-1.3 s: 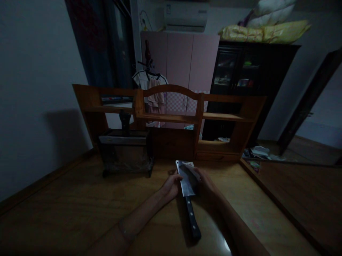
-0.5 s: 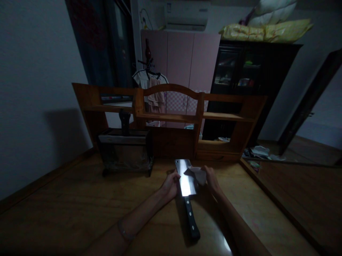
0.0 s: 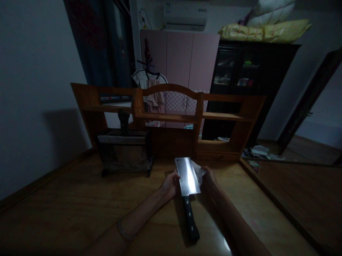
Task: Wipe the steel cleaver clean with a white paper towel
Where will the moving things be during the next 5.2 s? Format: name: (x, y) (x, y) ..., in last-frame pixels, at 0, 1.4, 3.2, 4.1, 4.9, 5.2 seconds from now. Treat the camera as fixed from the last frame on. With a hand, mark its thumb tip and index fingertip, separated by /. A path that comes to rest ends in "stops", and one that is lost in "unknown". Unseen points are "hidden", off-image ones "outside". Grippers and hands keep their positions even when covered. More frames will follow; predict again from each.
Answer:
left hand: (181, 178)/(183, 169) (183, 183)/(187, 165) stops

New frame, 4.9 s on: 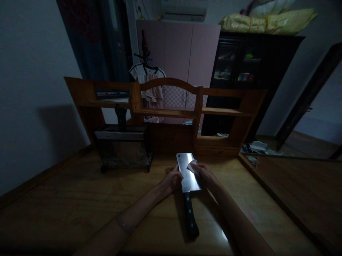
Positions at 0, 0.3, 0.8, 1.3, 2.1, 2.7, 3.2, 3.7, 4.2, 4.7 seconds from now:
white paper towel: (193, 167) (193, 167) (194, 166) (198, 166) (196, 167) (203, 164) (203, 161) (202, 158) (208, 158) (183, 164)
left hand: (184, 179)/(186, 161) (184, 178)/(186, 161) (186, 179)/(188, 161) (187, 174)/(190, 164) (183, 166)/(192, 168) (181, 161)/(193, 163) (179, 160)/(192, 163) (180, 160)/(192, 163) (179, 160)/(192, 164) (177, 161)/(188, 162)
right hand: (191, 164)/(190, 169) (191, 165)/(190, 169) (192, 163)/(191, 167) (196, 162)/(196, 166) (194, 163)/(195, 168) (203, 159)/(202, 163) unknown

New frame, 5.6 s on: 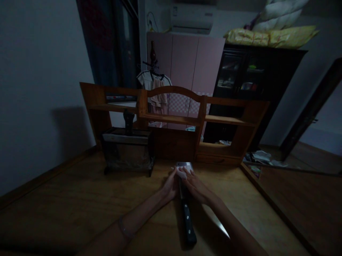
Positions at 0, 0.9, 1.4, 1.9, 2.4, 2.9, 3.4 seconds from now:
steel cleaver with black handle: (184, 195) (185, 185) (185, 192) (185, 195) (186, 195) stops
white paper towel: (183, 173) (183, 182) (191, 178) (190, 185) (183, 190) (200, 190) (214, 171)
left hand: (178, 167)/(189, 170) (178, 166)/(191, 175) (179, 166)/(191, 170) (179, 167)/(190, 170) (180, 167)/(191, 176) (184, 171)/(190, 174) (191, 187)/(189, 177)
right hand: (184, 180)/(178, 170) (190, 191)/(182, 178) (196, 187)/(189, 175) (197, 189)/(187, 185) (191, 198)/(180, 194) (205, 185)/(203, 196) (219, 167)/(215, 167)

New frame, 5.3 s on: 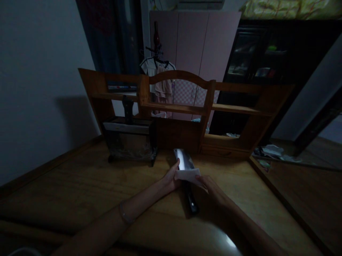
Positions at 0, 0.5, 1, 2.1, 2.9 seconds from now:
white paper towel: (188, 176) (188, 177) (189, 178) (201, 189) hidden

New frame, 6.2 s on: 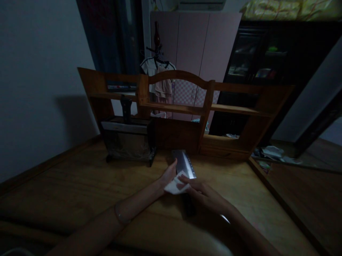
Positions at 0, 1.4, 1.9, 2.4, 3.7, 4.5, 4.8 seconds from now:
white paper towel: (177, 185) (179, 186) (183, 201) (200, 218) (178, 187) (179, 192) (180, 185)
right hand: (190, 188)/(181, 179) (192, 185)/(183, 189) (197, 196)/(194, 208) (204, 197)/(205, 198) (186, 197)/(178, 182) (188, 202)/(176, 185) (188, 191)/(176, 180)

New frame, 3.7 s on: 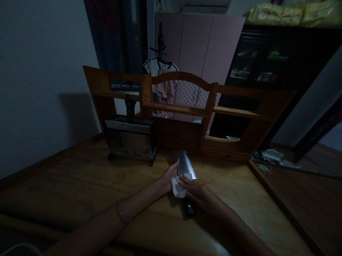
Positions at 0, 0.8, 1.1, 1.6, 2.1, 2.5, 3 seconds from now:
right hand: (187, 197)/(179, 182) (188, 203)/(177, 185) (189, 192)/(177, 180) (190, 194)/(180, 176) (190, 200)/(180, 177) (190, 195)/(176, 181) (189, 195)/(180, 195)

